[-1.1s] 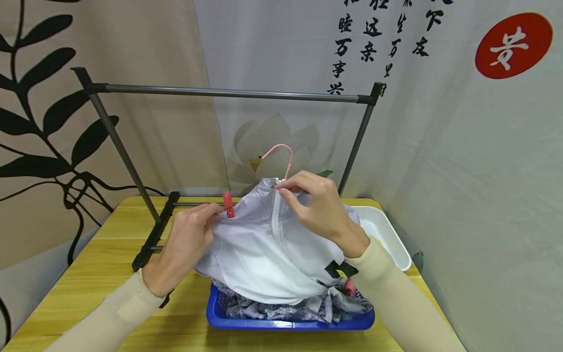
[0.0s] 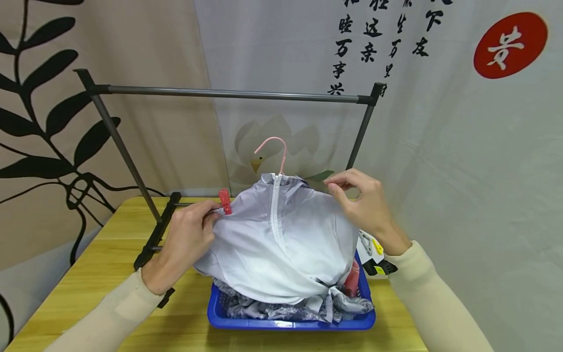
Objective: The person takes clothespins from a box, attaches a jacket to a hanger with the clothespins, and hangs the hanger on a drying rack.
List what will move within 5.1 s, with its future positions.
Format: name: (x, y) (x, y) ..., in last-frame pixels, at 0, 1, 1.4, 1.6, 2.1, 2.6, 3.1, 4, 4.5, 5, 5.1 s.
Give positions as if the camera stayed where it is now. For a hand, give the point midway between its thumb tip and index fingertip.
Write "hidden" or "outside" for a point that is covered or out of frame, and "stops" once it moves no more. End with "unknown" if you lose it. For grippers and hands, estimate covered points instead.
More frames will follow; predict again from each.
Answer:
right hand: (324, 185) (351, 187) (356, 191) (358, 194) (357, 204) (355, 211) (355, 216) (356, 231) (354, 236) stops

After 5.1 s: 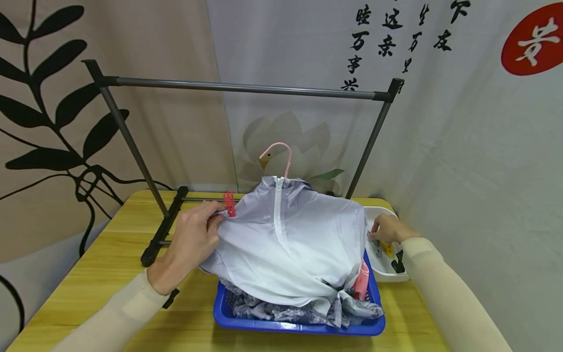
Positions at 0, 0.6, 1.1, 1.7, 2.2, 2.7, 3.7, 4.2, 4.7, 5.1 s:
gray clothespin: (373, 238) (373, 234) (374, 230) (374, 227) (374, 226) (374, 223) (378, 212) (381, 203) (373, 196) (365, 193)
right hand: (365, 237) (367, 235) (367, 231) (370, 229) (368, 229) (369, 224) (375, 208) (380, 198) (373, 189) (363, 187)

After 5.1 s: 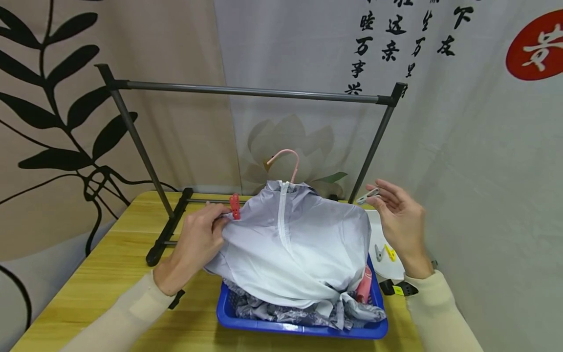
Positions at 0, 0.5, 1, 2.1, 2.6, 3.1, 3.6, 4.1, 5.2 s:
gray clothespin: (369, 197) (356, 194) (349, 191) (337, 195) (334, 197) (333, 199) stops
right hand: (367, 190) (353, 191) (346, 187) (338, 191) (334, 192) (331, 193) (327, 196) (326, 198) (324, 199)

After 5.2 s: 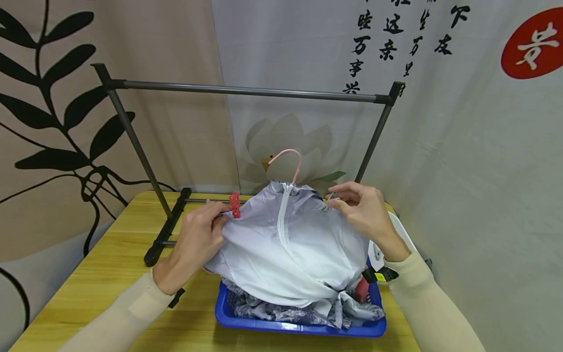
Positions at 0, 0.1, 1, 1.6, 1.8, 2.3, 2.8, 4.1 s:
right hand: (323, 198) (323, 198) (328, 198) (338, 209) (338, 211) (336, 213) (334, 218) (341, 217)

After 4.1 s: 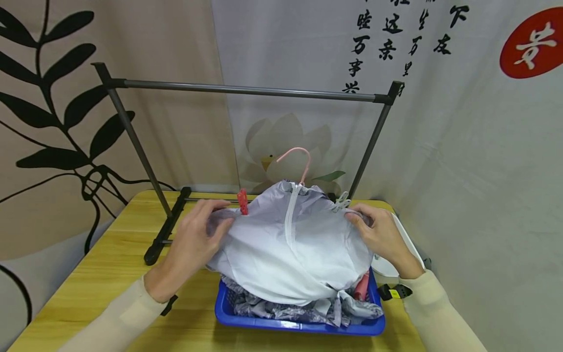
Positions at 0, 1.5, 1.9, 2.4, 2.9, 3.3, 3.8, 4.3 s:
pink clothes hanger: (303, 180) (315, 172) stops
red clothespin: (243, 201) (256, 192) stops
gray clothespin: (340, 201) (349, 199) stops
left hand: (226, 213) (209, 250) (212, 257) (220, 270) (225, 278) (224, 279) (223, 278) (216, 274)

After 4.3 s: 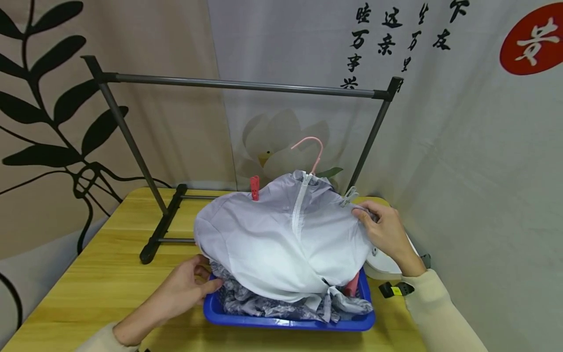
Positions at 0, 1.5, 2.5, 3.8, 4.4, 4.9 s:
lavender and white zip jacket: (288, 242) (278, 237) (275, 231) stops
red clothespin: (255, 188) (253, 184) (257, 175) stops
blue plastic laundry basket: (289, 300) (250, 295) hidden (209, 295) stops
left hand: (215, 272) (178, 270) unknown

